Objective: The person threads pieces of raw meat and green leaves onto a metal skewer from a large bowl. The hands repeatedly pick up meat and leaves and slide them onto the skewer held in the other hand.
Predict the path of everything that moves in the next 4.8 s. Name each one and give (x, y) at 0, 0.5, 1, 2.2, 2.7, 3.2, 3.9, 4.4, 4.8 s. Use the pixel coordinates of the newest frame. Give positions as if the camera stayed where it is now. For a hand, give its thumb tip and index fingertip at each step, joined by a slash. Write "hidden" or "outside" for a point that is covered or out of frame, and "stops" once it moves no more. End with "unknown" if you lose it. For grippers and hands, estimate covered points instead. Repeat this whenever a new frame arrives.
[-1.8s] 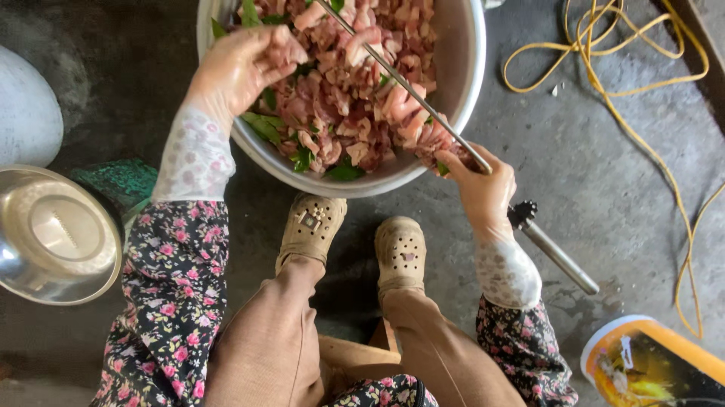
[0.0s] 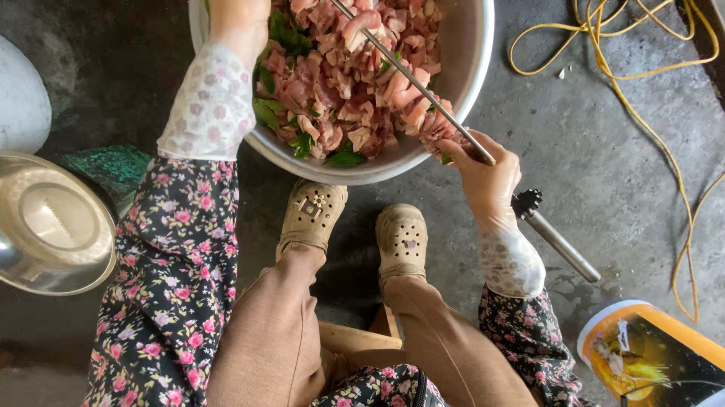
green leaf: hidden hidden hidden (277, 13) hidden hidden hidden outside outside
raw meat strip: hidden hidden hidden hidden hidden hidden hidden (315, 70) outside

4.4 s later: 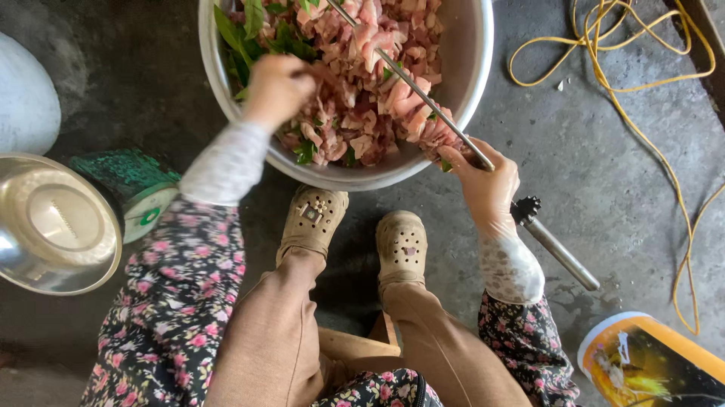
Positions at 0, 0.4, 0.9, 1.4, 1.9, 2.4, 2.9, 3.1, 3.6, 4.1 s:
green leaf: (308, 3) outside outside hidden hidden hidden hidden hidden hidden hidden
raw meat strip: (321, 76) outside outside (310, 9) stops
small fatty raw meat piece: hidden hidden hidden hidden hidden (314, 52) (271, 27) (278, 15) outside outside
left hand: (311, 84)/(315, 81) outside outside (275, 43)/(274, 42) (306, 76)/(302, 69) (316, 61)/(308, 55) (278, 36)/(275, 22) (274, 14)/(266, 4) outside outside

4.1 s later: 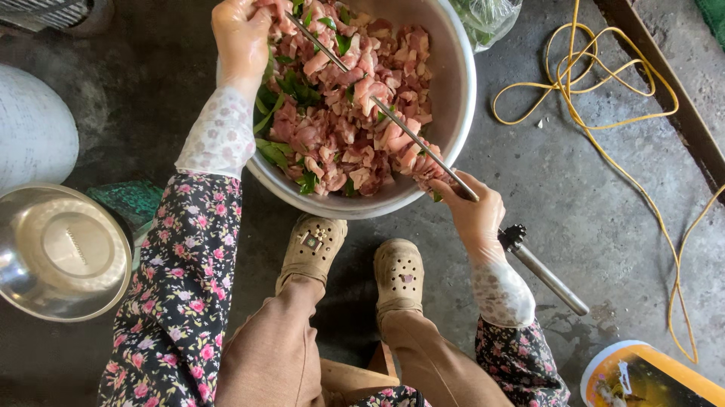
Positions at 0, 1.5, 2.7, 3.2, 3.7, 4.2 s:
raw meat chunk: hidden hidden (268, 53) (271, 38) hidden hidden

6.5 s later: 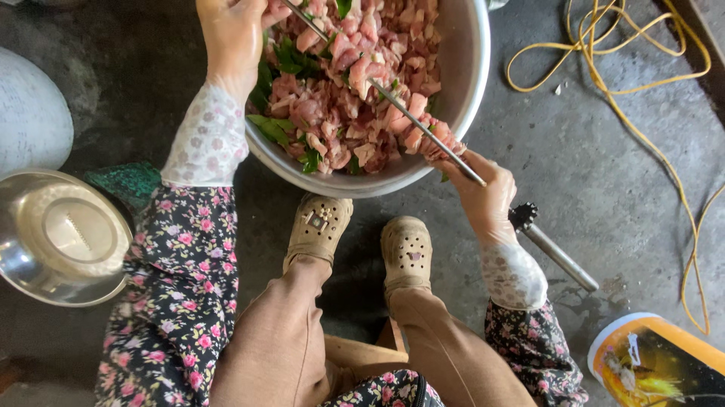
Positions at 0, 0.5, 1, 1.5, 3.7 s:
left hand: outside outside/(324, 5) (426, 116)/(436, 128) (327, 104)/(326, 93) outside/(289, 11)
right hand: (441, 164)/(454, 153) (439, 164)/(451, 156) (446, 155)/(451, 149) (456, 159)/(469, 153) (452, 162)/(466, 148)

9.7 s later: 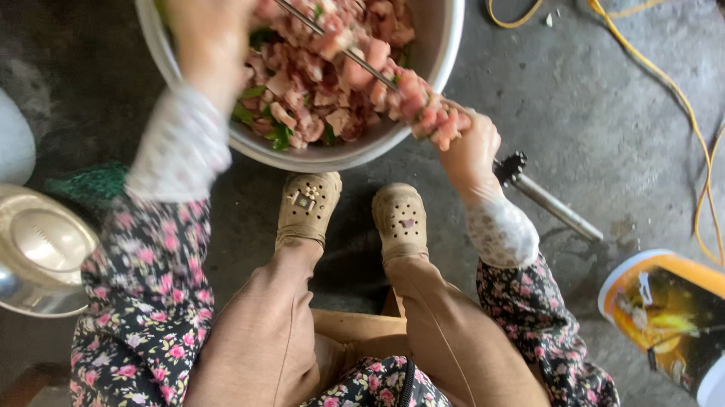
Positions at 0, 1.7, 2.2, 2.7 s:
right hand: (441, 114)/(440, 103) (427, 123)/(439, 102) (428, 122)/(435, 104) (438, 112)/(435, 101)

